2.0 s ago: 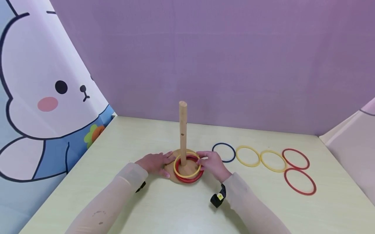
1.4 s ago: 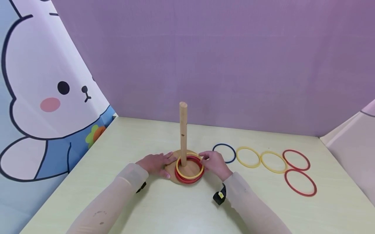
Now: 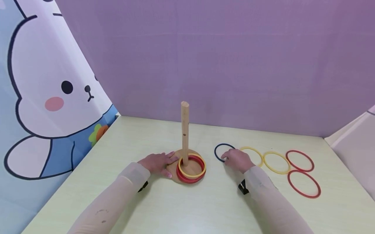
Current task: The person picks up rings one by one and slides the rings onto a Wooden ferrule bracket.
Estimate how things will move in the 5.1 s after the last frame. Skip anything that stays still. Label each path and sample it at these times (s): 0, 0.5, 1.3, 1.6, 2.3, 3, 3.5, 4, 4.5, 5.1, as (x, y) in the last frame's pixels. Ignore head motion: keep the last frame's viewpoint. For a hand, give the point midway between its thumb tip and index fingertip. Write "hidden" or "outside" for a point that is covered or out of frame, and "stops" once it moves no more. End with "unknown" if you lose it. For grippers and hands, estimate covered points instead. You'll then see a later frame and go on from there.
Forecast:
blue plastic ring: (226, 153) (225, 157) (225, 178) (226, 179) (227, 179) (227, 179) (224, 178) (224, 179) (225, 178) (225, 158)
right hand: (223, 162) (223, 169) (225, 192) (227, 185) (235, 171) (231, 172) (229, 171) (230, 173) (231, 171) (232, 151)

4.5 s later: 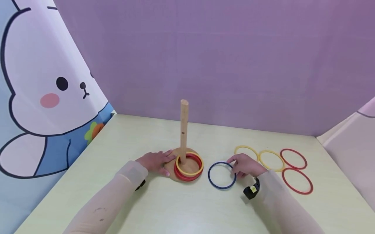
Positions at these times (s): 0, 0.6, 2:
blue plastic ring: (222, 175) (222, 156) (216, 108)
right hand: (228, 169) (229, 149) (229, 104)

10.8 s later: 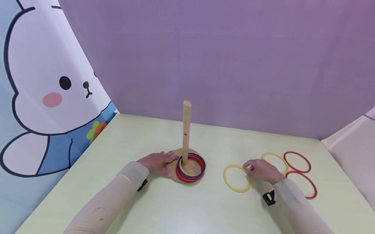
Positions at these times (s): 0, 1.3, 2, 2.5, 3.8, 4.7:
yellow plastic ring: (237, 178) (236, 184) (234, 183) (234, 173) (224, 131) (219, 110)
right hand: (245, 173) (242, 178) (241, 176) (242, 166) (236, 127) (232, 109)

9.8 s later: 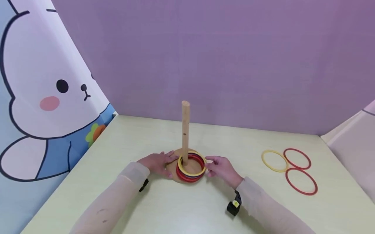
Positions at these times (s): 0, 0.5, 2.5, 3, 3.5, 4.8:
red plastic ring: (301, 181) (301, 181) (303, 183) (297, 184) hidden (245, 174)
right hand: (205, 162) (232, 172) (309, 180) (306, 183) unknown

